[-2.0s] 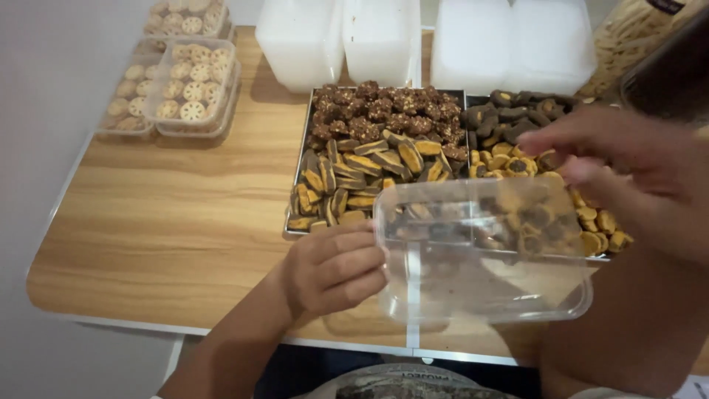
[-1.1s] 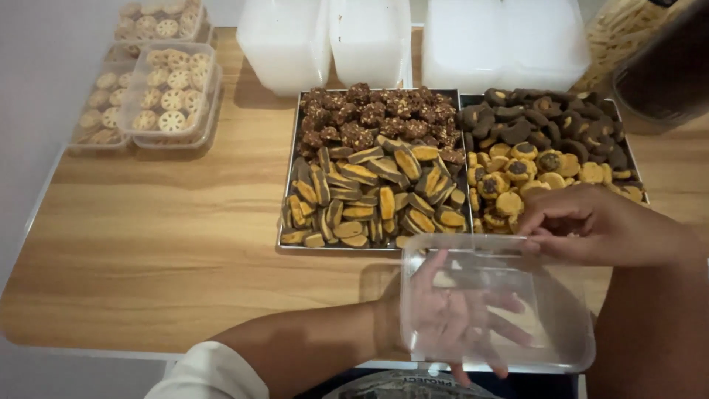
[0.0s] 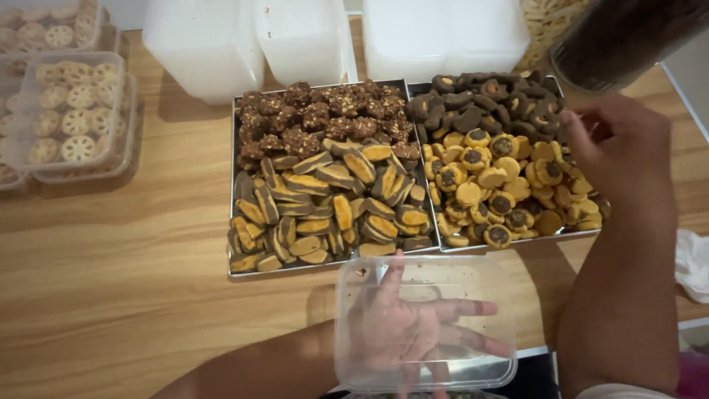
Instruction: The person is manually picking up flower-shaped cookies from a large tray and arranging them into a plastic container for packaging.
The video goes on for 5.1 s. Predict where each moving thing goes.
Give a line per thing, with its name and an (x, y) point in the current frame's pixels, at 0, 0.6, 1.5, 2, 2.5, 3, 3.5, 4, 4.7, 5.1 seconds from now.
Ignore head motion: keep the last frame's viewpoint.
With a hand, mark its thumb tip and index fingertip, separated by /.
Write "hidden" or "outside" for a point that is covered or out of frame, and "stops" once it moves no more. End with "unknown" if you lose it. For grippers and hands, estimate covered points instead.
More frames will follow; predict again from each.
clear plastic container: (425, 324) (429, 309) (437, 303) (427, 306) (465, 291) (461, 284) (461, 298) (459, 285) (447, 286) (448, 283)
flower cookie with chocolate center: (474, 158) (478, 157) (365, 273) (365, 272) (398, 271) (393, 271) (390, 277) (393, 262) (383, 263) (386, 262)
flower cookie with chocolate center: (450, 177) (450, 177) (450, 177) (450, 177) (450, 177) (450, 177) (450, 177) (450, 177) (445, 180) (447, 195)
left hand: (400, 249)/(500, 313) (392, 245)/(492, 295) (385, 245)/(476, 294) (396, 252)/(491, 311) (400, 266)/(481, 290) (378, 258)/(417, 241) (382, 273)/(394, 283) (372, 264)/(408, 272) (370, 262)/(419, 270) (370, 259)/(422, 268)
right hand: (568, 112)/(568, 113) (469, 177)/(472, 142) (383, 306)/(373, 286) (431, 262)/(422, 234) (475, 236)/(462, 232) (462, 236)/(454, 231) (416, 322)/(392, 305) (445, 284)/(422, 264) (452, 197)/(444, 169) (443, 204)/(449, 188)

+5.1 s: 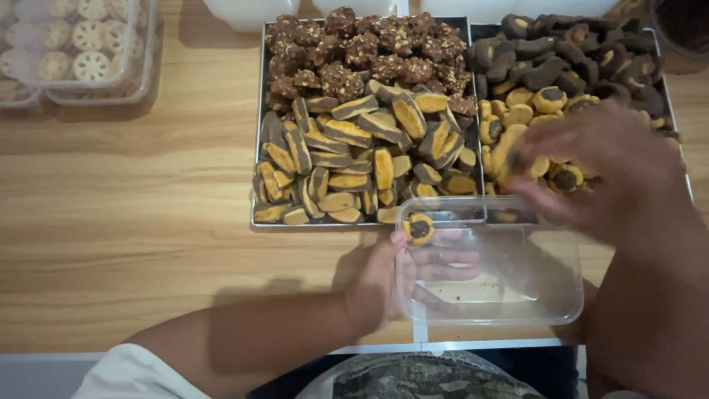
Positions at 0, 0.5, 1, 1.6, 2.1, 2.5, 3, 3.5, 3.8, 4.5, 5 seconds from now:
flower cookie with chocolate center: (512, 161) (449, 232) (445, 224) stops
flower cookie with chocolate center: (563, 147) (563, 147) (563, 147) (563, 147) (563, 147) (563, 147) (565, 151) (494, 216) (476, 223) (483, 227) (485, 226)
left hand: (404, 225)/(459, 240) (401, 231)/(445, 230) (400, 228)/(450, 241) (397, 223)/(463, 261) (396, 223)/(462, 259) (394, 225)/(449, 258) (392, 226)/(442, 256) (395, 225)/(450, 252) (399, 227)/(446, 236) (403, 234)/(445, 244) (394, 224)/(463, 259)
right hand: (503, 171)/(516, 153) (455, 258)/(463, 239) (450, 248)/(455, 229) (585, 108)/(585, 104) (562, 141)/(565, 117) (558, 146)/(564, 124) (554, 159)/(579, 153) (497, 229)/(515, 230) (496, 238)/(484, 231) (499, 265)/(496, 241) (639, 103)/(645, 76)

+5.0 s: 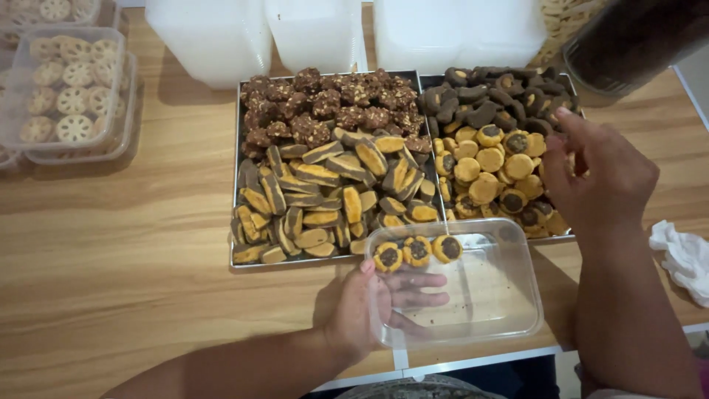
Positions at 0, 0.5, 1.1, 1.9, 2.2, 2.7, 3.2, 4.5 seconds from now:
flower cookie with chocolate center: (516, 142) (516, 141) (495, 222) (473, 240) (475, 240) (473, 240) (478, 245) (478, 246)
flower cookie with chocolate center: (518, 166) (518, 166) (518, 166) (518, 166) (518, 166) (517, 170) (494, 218) (391, 284)
left hand: (369, 254)/(435, 281) (368, 252)/(433, 280) (369, 252)/(431, 279) (362, 253)/(403, 283) (364, 254)/(415, 284) (366, 255)/(420, 280) (376, 254)/(432, 277) (381, 254)/(432, 266)
right hand: (561, 135)/(560, 115) (527, 146)/(524, 132) (515, 217)/(517, 205) (512, 198)/(524, 194) (557, 140)/(555, 139) (520, 182)/(521, 159) (515, 215)/(518, 212) (510, 196)/(502, 189)

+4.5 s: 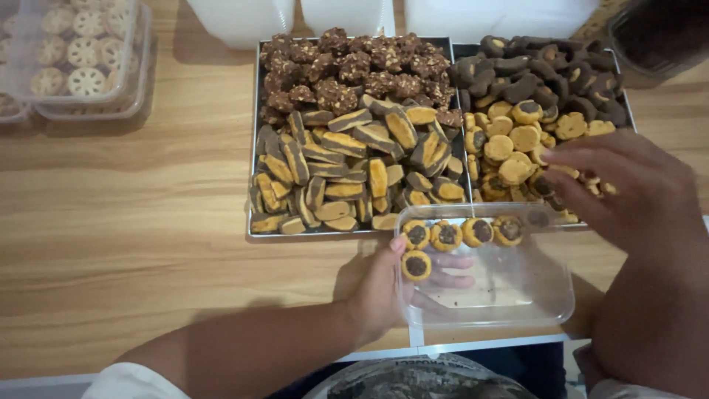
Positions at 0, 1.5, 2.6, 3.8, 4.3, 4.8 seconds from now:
flower cookie with chocolate center: (563, 172) (449, 273) (446, 266) stops
flower cookie with chocolate center: (498, 147) (498, 147) (498, 147) (494, 157) (506, 146) (490, 260)
left hand: (402, 233)/(455, 249) (401, 240)/(435, 240) (402, 236)/(447, 237) (402, 238)/(447, 237) (402, 239)/(446, 238) (396, 242)/(432, 232)
right hand: (550, 179)/(544, 170) (463, 290)/(448, 268) (536, 145)/(541, 135) (503, 167)/(507, 147) (512, 159)/(519, 149) (508, 267)/(493, 252)

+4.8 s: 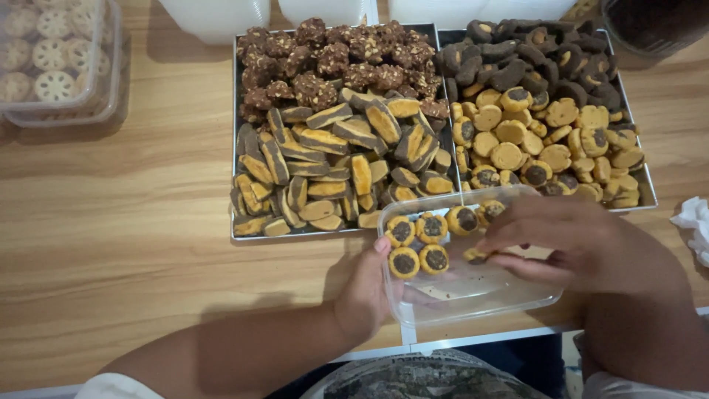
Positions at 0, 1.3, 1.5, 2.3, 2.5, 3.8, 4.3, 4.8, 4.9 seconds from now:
flower cookie with chocolate center: (477, 255) (464, 250) stops
flower cookie with chocolate center: (511, 132) (504, 135) (512, 132) (485, 245) (486, 246) (488, 245) (486, 247) stops
flower cookie with chocolate center: (515, 99) (515, 99) (515, 99) (515, 99) (515, 99) (512, 99) (523, 99) (410, 296) (404, 301)
left hand: (384, 238)/(421, 226) (388, 235)/(426, 225) (389, 235)/(421, 222) (380, 231)/(426, 227) (385, 239)/(415, 224) (385, 234)/(423, 220) (389, 235)/(425, 220) (390, 238)/(413, 244) (390, 240)/(417, 249)
right hand: (496, 261)/(480, 246) (511, 142)/(517, 130) (522, 140)/(528, 130) (500, 257)/(496, 250) (508, 268)/(498, 256) (526, 143)/(511, 115) (590, 154)/(533, 117) (466, 383)/(423, 311) (456, 378)/(414, 310)

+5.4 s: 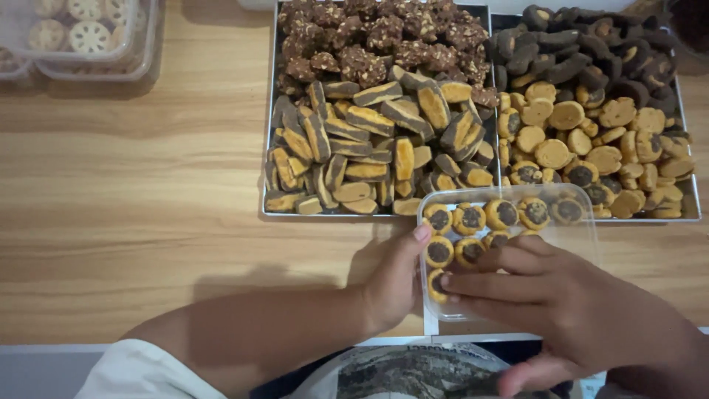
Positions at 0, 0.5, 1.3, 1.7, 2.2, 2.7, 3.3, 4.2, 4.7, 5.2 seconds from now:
flower cookie with chocolate center: (531, 139) (531, 139) (556, 153) (481, 292) (470, 282) stops
flower cookie with chocolate center: (537, 112) (537, 112) (537, 112) (537, 112) (537, 112) (537, 112) (537, 112) (537, 116) (568, 110) (532, 276)
left hand: (424, 229)/(471, 241) (421, 224)/(459, 227) (424, 221)/(461, 221) (419, 225)/(461, 231) (421, 226)/(465, 231) (420, 226)/(465, 229) (419, 227)/(457, 228) (412, 220)/(448, 217) (414, 225)/(448, 222) (417, 229)/(449, 224)
right hand: (494, 388)/(442, 305) (560, 144)/(555, 129) (561, 159)/(568, 137) (499, 313)/(481, 296) (484, 298)/(474, 281) (482, 297)/(472, 280) (496, 284)/(475, 256) (541, 127)/(532, 112) (565, 136)/(566, 125) (569, 292)/(541, 298)

